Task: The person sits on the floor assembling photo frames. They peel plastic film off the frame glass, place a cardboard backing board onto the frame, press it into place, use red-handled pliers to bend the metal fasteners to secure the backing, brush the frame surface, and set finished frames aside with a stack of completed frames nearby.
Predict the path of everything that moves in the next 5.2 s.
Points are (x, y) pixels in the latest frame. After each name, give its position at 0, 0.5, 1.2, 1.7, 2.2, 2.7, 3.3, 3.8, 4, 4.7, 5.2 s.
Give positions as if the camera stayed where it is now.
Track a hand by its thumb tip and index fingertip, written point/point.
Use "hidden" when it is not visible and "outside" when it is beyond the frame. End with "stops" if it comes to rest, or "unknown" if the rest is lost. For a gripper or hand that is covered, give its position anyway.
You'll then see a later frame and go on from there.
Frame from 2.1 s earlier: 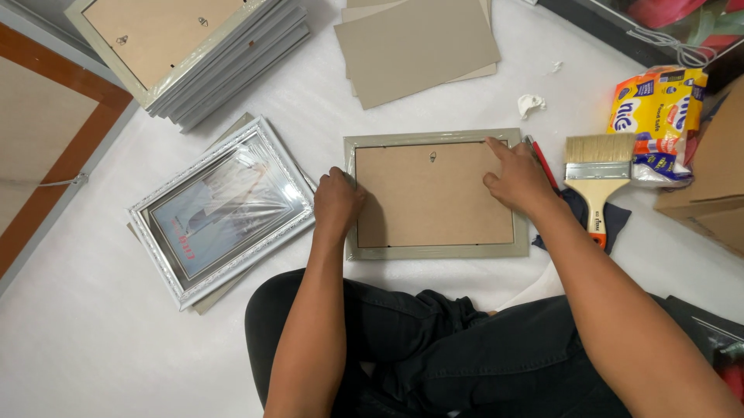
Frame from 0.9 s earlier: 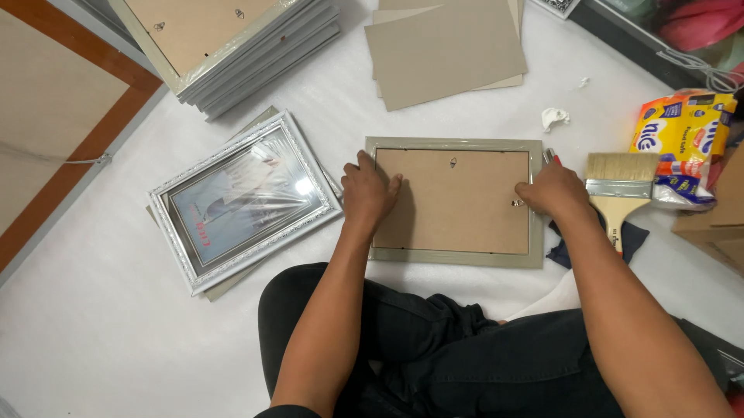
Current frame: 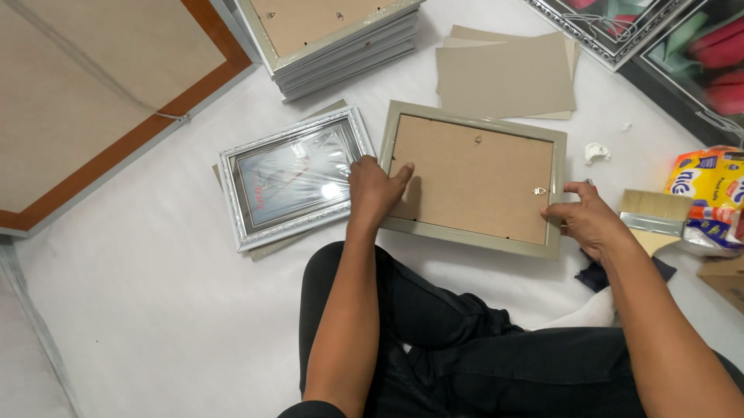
grey-edged photo frame with brown backing: (473, 178) (343, 166) (309, 170) (310, 172) (306, 174) (304, 184) stops
grey-edged photo frame with brown backing: (325, 19) (325, 19) (325, 19) (325, 19) (325, 19) (325, 19) (325, 19) (325, 19) (325, 19) outside outside
left hand: (410, 167)/(379, 172) (274, 175)/(258, 184) (259, 190)/(237, 202) (265, 188)/(239, 202) (278, 176)/(231, 193) (448, 172)/(422, 137) (390, 98)/(359, 86) (320, 72)/(285, 70) (320, 68)/(291, 69) (309, 60)/(301, 65) (367, 43)/(375, 68)
right hand: (548, 212)/(559, 190) (417, 183)/(428, 149) (378, 166)/(383, 138) (378, 168)/(383, 140) (380, 174)/(388, 147) (457, 218)/(458, 203) (438, 159)/(441, 142) (424, 25)/(433, 15) outside outside (572, 44)/(578, 32)

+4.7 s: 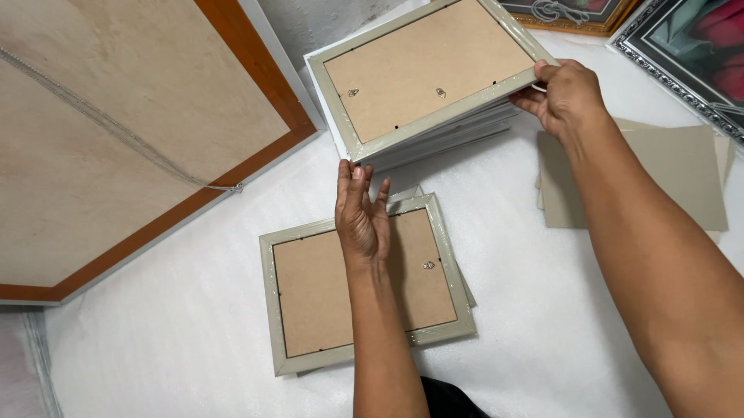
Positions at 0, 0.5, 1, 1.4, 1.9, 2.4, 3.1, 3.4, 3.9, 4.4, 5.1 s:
grey-edged photo frame with brown backing: (428, 70) (631, 168) outside outside outside (626, 415) outside outside (599, 388) (567, 371) (547, 353)
left hand: (361, 175)/(348, 160) (442, 176)/(443, 189) (577, 409)/(510, 379) (540, 385)/(478, 364) (510, 370)/(465, 363) (511, 384)/(462, 364) (522, 397)/(471, 375) (518, 398)/(466, 377) (504, 382)/(451, 361) (490, 384)/(438, 367) (459, 379)/(426, 363)
right hand: (544, 62)/(542, 60) (738, 202)/(743, 183) outside outside/(683, 411) outside outside outside outside outside outside outside

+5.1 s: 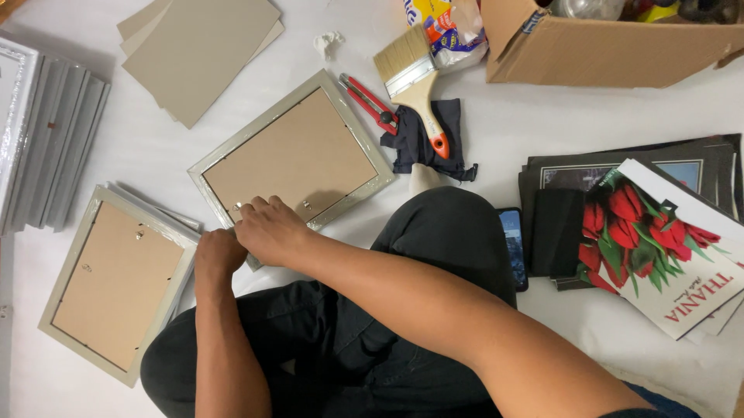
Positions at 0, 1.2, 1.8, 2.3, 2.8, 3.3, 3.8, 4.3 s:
grey-edged photo frame with brown backing: (292, 166) (288, 167) (253, 173) (252, 176) (224, 182) stops
red utility knife: (369, 103) (369, 103) (369, 103) (369, 103) (334, 60) (286, 55) (226, 148) (226, 161)
left hand: (248, 240)/(231, 250) (234, 192)/(213, 208) (239, 198)/(216, 196) (242, 194)/(218, 188) (363, 209)/(356, 161) (343, 200)/(330, 159) (203, 142)/(198, 116) (202, 143)/(193, 122)
right hand: (255, 232)/(256, 232) (299, 140)/(316, 131) (404, 67)/(418, 47) (411, 112)/(440, 104) (355, 70)/(347, 40) (319, 50)/(318, 45) (257, 133)/(265, 147) (252, 167)/(243, 154)

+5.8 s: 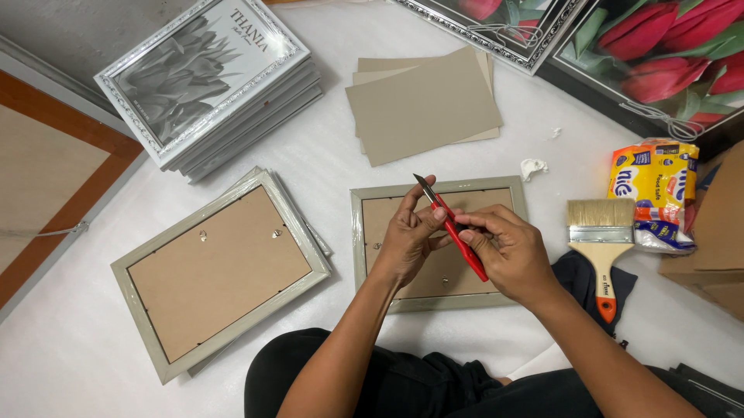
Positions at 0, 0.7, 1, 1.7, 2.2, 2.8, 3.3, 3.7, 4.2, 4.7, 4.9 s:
red utility knife: (457, 232) (465, 231) (543, 201) (531, 200) (529, 211) (532, 226) (533, 271) (426, 243) (362, 196) (361, 238) (364, 271)
left hand: (444, 210)/(431, 179) (453, 211)/(438, 176) (498, 262)/(471, 193) (458, 298)/(478, 246) (465, 297)/(474, 240) (343, 243)/(324, 226) (344, 233)/(328, 223) (349, 243)/(346, 239) (357, 250)/(360, 242) (354, 243)/(355, 235) (350, 245)/(351, 236)
right hand: (461, 232)/(458, 220) (474, 222)/(472, 220) (556, 226)/(549, 191) (544, 218)/(543, 196) (538, 227)/(536, 207) (541, 243)/(541, 227) (546, 286)/(544, 272) (444, 253)/(429, 232) (377, 206)/(371, 189) (374, 249)/(368, 233) (375, 283)/(368, 265)

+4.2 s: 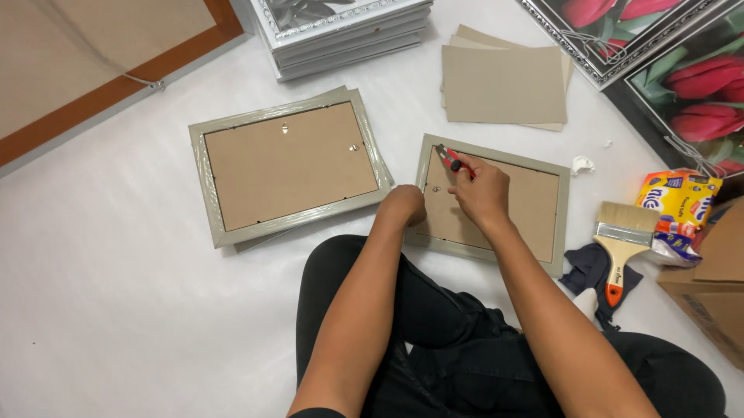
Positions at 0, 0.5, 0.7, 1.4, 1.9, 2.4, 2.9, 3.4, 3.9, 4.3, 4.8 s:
red utility knife: (455, 161) (448, 197) (447, 224) (464, 240) (497, 243) (573, 259) (597, 255) (619, 165) (590, 157) (608, 157) (618, 153)
left hand: (413, 216)/(413, 210) (416, 207)/(414, 202) (416, 206)/(415, 200) (415, 212)/(412, 210) (418, 225)/(413, 211) (420, 233)/(409, 235) (418, 229)/(405, 232) (440, 184)/(425, 182) (435, 223)/(434, 228) stops
right hand: (464, 175)/(458, 160) (455, 209)/(447, 197) (452, 237)/(443, 223) (493, 250)/(473, 234) (530, 248)/(509, 237) (614, 265)/(586, 257) (641, 266)/(616, 250) (642, 150)/(605, 162) (601, 164)/(594, 156) (626, 150)/(607, 153) (638, 147)/(616, 149)

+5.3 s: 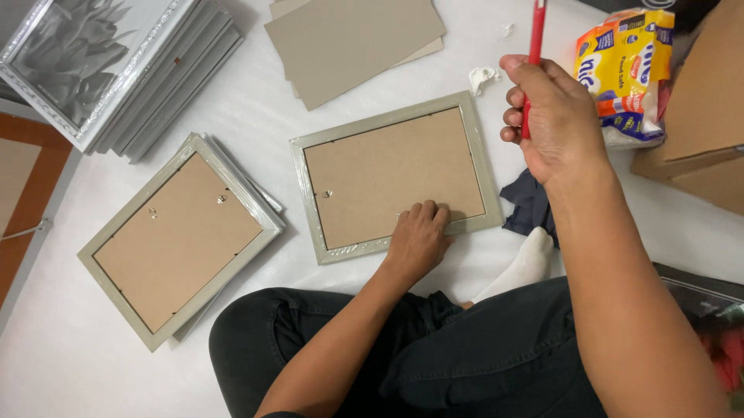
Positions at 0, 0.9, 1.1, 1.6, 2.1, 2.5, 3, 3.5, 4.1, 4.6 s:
red utility knife: (534, 64) (484, 130) (479, 131) (471, 134) (486, 105) (484, 69) (482, 68) (471, 67) (458, 96) (454, 104)
left hand: (447, 236)/(445, 214) (445, 230)/(444, 217) (444, 230)/(444, 216) (444, 227)/(442, 215) (453, 219)/(431, 198) (413, 134)/(406, 102) (416, 109)/(402, 104) (335, 141)/(320, 98) (324, 133)/(312, 111) (324, 125)/(317, 117)
right hand: (515, 64)/(504, 64) (477, 158)/(499, 152) (476, 158)/(496, 155) (475, 156)/(491, 152) (479, 131)/(495, 120) (481, 97)/(483, 102) (474, 98)/(473, 99) (462, 99)/(466, 98) (452, 122)/(460, 114) (451, 129)/(460, 121)

